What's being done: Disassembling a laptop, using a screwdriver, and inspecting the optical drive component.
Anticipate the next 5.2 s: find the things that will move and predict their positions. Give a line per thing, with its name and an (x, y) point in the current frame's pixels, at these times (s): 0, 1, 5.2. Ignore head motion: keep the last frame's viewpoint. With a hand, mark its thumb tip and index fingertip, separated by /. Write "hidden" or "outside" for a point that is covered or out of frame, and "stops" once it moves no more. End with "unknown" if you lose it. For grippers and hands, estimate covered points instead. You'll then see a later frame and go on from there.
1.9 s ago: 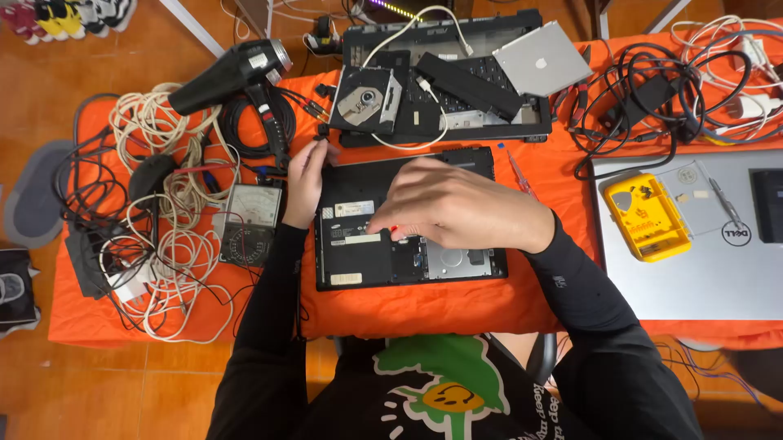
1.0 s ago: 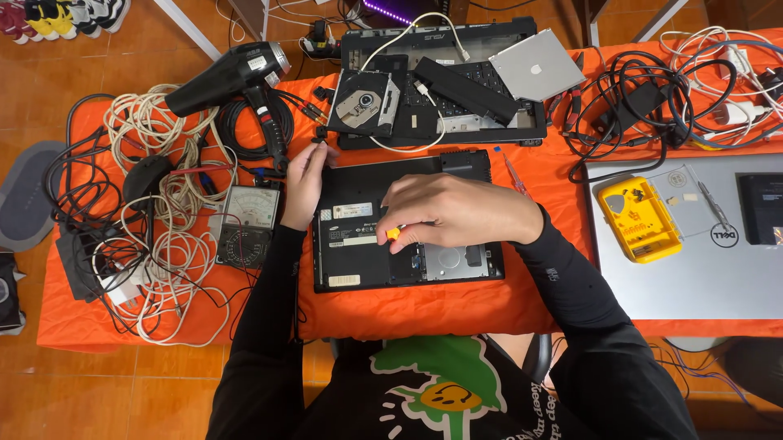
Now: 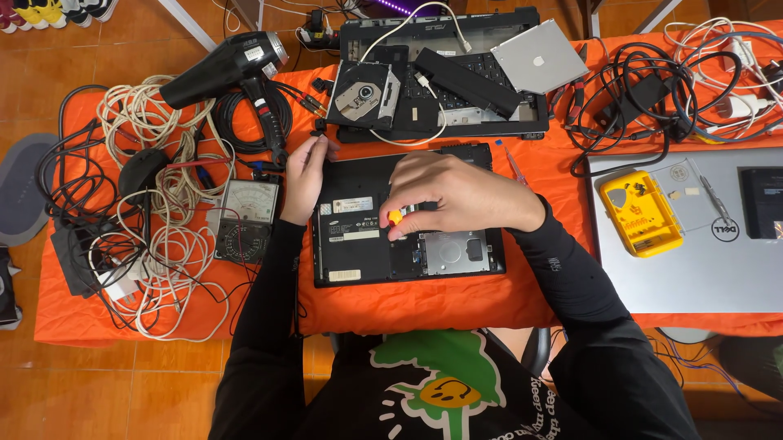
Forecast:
long screwdriver with yellow and red handle: (396, 218) (412, 210) (729, 313)
left hand: (323, 140)/(337, 148) (328, 142)/(342, 151) (326, 247)/(326, 237)
right hand: (395, 245)/(386, 224) (411, 239)/(400, 219) outside/(776, 348)

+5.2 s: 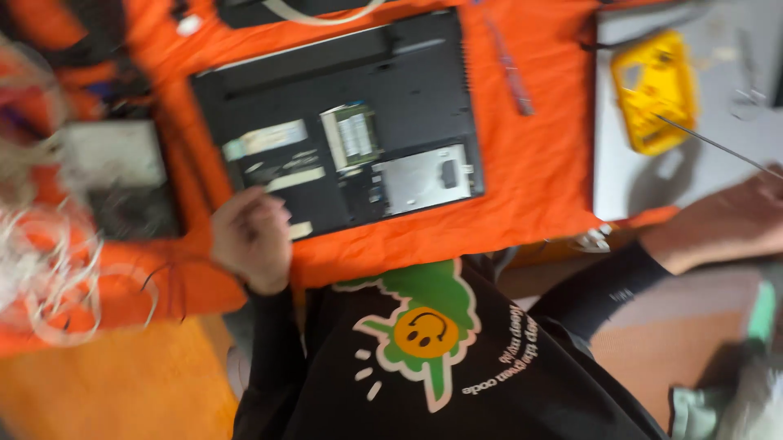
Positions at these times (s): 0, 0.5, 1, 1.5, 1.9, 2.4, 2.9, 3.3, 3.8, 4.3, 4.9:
long screwdriver with yellow and red handle: (746, 159) outside (782, 146) (768, 126) (750, 126) (742, 119) (735, 126) (740, 125) (739, 133) (740, 132) (746, 130)
tiny dark screw: (657, 116) (678, 78) (683, 54) (664, 44) (648, 48) (640, 44) (627, 55) (633, 57) (633, 67) stops
left hand: (256, 205)/(250, 191) (250, 211)/(252, 200) (276, 252)/(299, 225) (294, 238)/(305, 226) (277, 235)/(296, 261) (272, 238)/(301, 257) (271, 240)/(301, 255) (273, 235)/(302, 254) stops

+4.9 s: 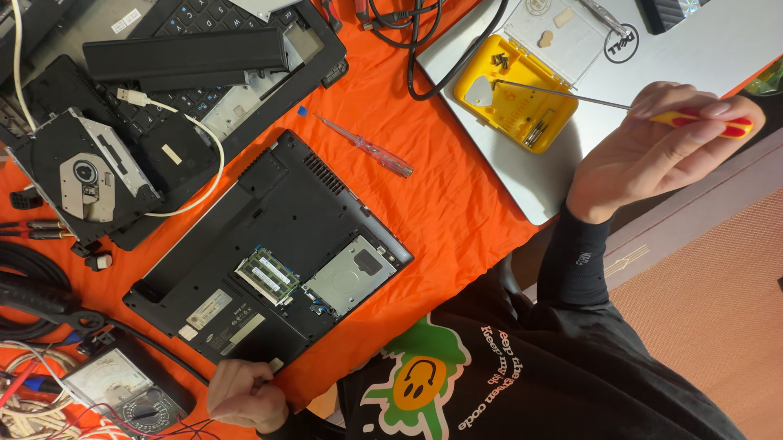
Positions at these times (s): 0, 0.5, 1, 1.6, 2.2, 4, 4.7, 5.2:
tiny dark screw: (494, 84) (491, 87) (480, 92) (466, 98) (460, 97) hidden hidden hidden
left hand: (219, 398)/(275, 374) (218, 398)/(274, 376) (216, 400)/(272, 376) (217, 397)/(272, 376) (219, 396)/(276, 372) (185, 284)/(163, 272) (204, 302)/(173, 286) (214, 304)/(179, 286)
right hand: (709, 128)/(698, 113) (721, 132)/(719, 119) (709, 126)/(697, 113) (690, 119)/(672, 115) (678, 110)/(665, 107) (612, 0)/(576, 0) unknown

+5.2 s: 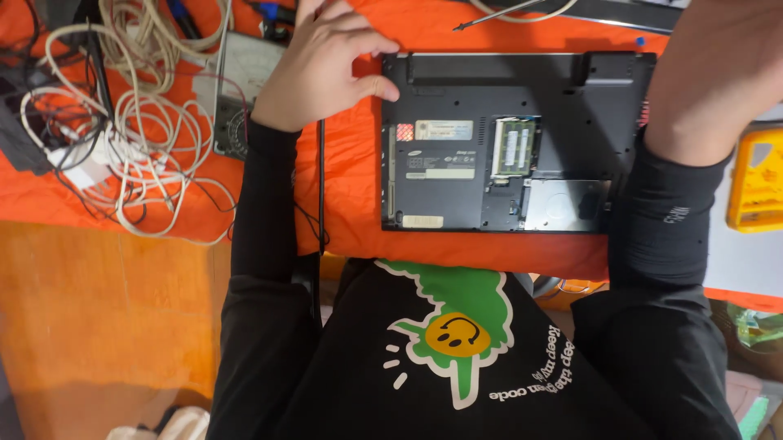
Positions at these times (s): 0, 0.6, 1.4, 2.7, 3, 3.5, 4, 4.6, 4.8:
long screwdriver with yellow and red handle: hidden outside outside (728, 152) stops
left hand: (397, 94)/(390, 51) (421, 92)/(416, 56) (415, 95)/(418, 53) (409, 82)/(408, 42) (410, 84)/(411, 45) (424, 70)/(420, 17) (419, 33)/(399, 8) (403, 26)/(402, 10) (391, 7)/outside

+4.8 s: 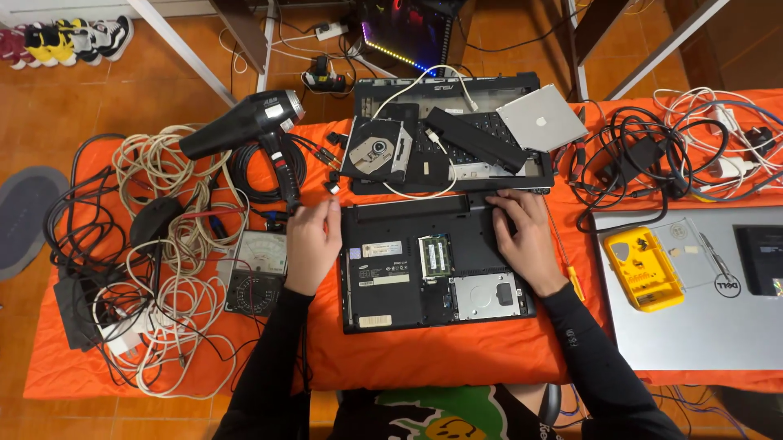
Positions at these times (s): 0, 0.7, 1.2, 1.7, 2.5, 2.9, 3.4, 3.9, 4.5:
black and silver optical drive: (377, 150) (377, 150) (377, 150) (377, 150) (377, 150) (373, 152) (387, 167) (372, 200) (371, 207)
left hand: (336, 206)/(336, 201) (323, 203)/(338, 200) (336, 213)/(358, 215) (349, 209)/(347, 190) (339, 209)/(346, 205) (337, 212)/(346, 203) (338, 210)/(334, 180) (361, 221)/(363, 196) (367, 226)/(358, 197)
right hand: (497, 212)/(492, 199) (495, 210)/(489, 199) (495, 209)/(488, 197) (493, 211)/(490, 191) (413, 152)/(425, 156) (400, 145)/(413, 152) (427, 157)/(425, 167) (421, 210)/(408, 209) (407, 229)/(401, 222)

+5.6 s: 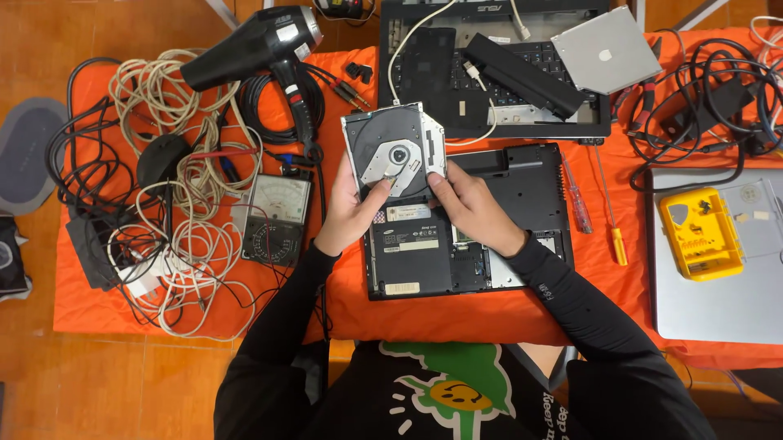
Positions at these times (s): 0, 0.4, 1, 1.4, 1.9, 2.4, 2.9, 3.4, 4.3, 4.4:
black and silver optical drive: (395, 153) (394, 152) (395, 150) (391, 152) (393, 152) (394, 152) (394, 146) (388, 149) (392, 135) (390, 136)
left hand: (387, 180)/(380, 144) (387, 179)/(381, 147) (388, 185)/(379, 142) (390, 174)/(379, 145) (390, 176)/(378, 142) (387, 180)/(378, 142) (389, 175)/(380, 137) (380, 174)/(372, 129) stops

